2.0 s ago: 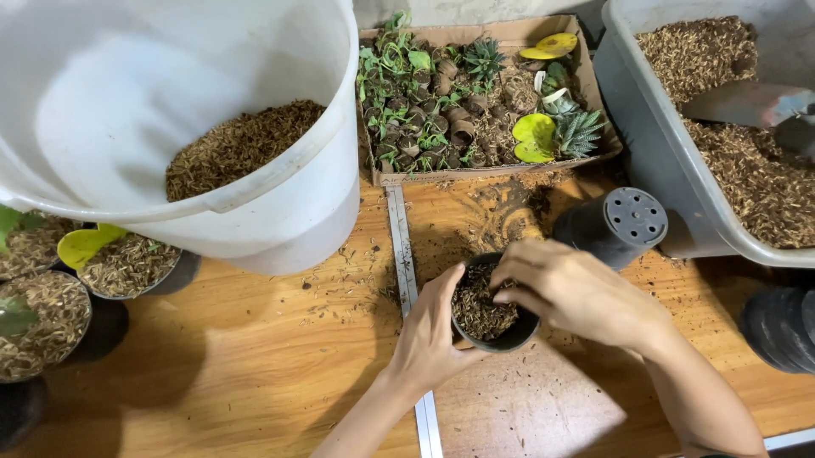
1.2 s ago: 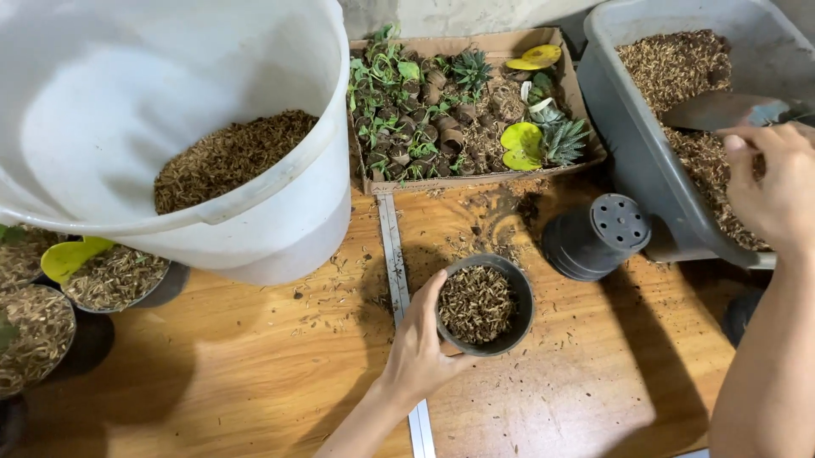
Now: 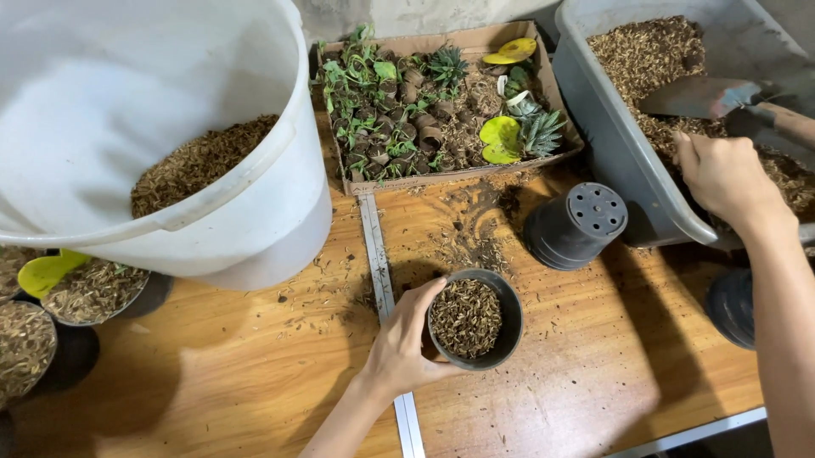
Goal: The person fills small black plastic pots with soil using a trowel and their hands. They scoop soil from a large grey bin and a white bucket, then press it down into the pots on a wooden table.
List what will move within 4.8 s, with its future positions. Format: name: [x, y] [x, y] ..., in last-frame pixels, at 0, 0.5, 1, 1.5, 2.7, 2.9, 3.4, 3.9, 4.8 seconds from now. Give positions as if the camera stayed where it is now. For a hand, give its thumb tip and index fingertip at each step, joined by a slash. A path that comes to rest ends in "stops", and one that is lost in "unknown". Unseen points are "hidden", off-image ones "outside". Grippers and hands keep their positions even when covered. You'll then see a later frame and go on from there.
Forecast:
small black plastic pot with soil: [474, 319] [467, 312] [465, 313] [466, 312] [469, 313] [467, 315] [452, 315] [452, 315] [446, 319]
left hand: [477, 366]/[440, 285] [473, 363]/[432, 274] [474, 363]/[434, 271] [473, 364]/[434, 274] [476, 370]/[438, 271] [473, 367]/[439, 270] [419, 311]/[416, 261] [411, 306]/[430, 267] [456, 374]/[431, 272]
right hand: [680, 138]/[692, 172] [617, 145]/[622, 204] [430, 308]/[461, 324] [486, 319]/[467, 313] [676, 172]/[661, 157] [693, 160]/[710, 147] [696, 152]/[709, 176] [706, 120]/[703, 174] [434, 263]/[450, 326]

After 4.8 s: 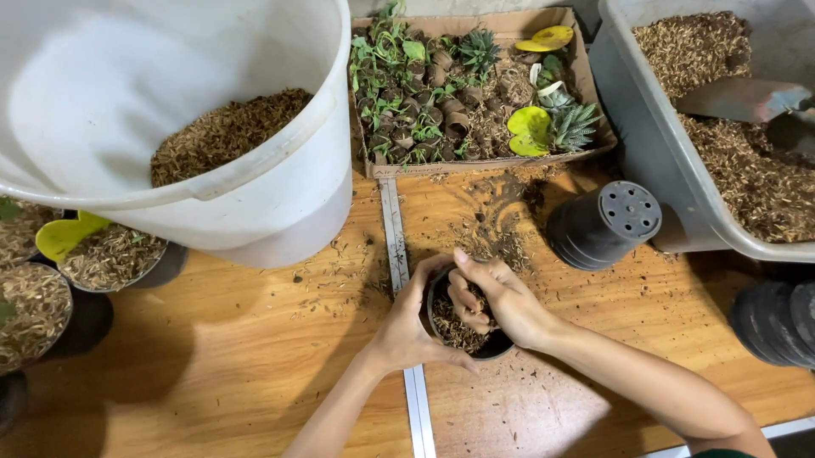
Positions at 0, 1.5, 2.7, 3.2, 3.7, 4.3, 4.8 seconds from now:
left hand: [476, 368]/[455, 262] [463, 320]/[440, 241] [485, 365]/[465, 262] [438, 282]/[443, 254] [433, 307]/[452, 272] [426, 295]/[452, 265] [475, 398]/[445, 264]
right hand: [460, 253]/[473, 319] [739, 138]/[720, 153] [734, 142]/[765, 173] outside/[809, 138] [764, 95]/[774, 168] [503, 240]/[500, 325] [588, 326]/[496, 320]

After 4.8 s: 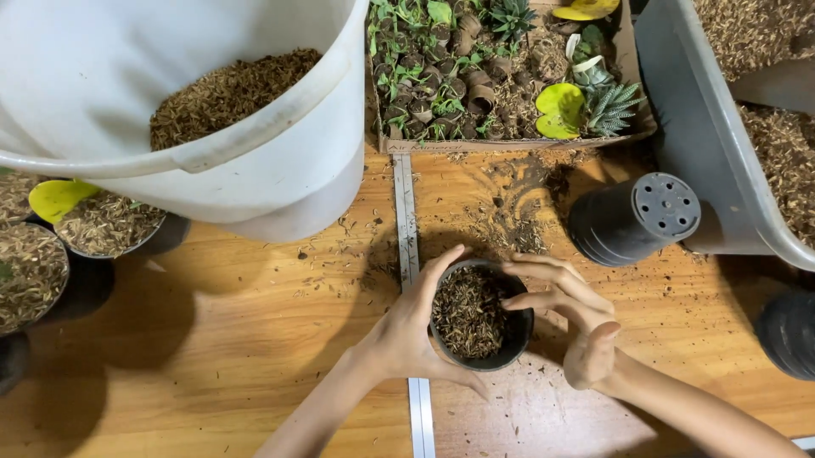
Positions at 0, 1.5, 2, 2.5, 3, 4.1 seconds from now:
left hand: [481, 394]/[460, 251] [490, 375]/[463, 262] [490, 374]/[463, 263] [489, 376]/[466, 263] [494, 374]/[468, 263] [501, 376]/[460, 262]
right hand: [614, 332]/[509, 314] [491, 403]/[453, 315] [495, 421]/[458, 333] [521, 413]/[469, 344] [541, 404]/[487, 340] [506, 353]/[471, 284]

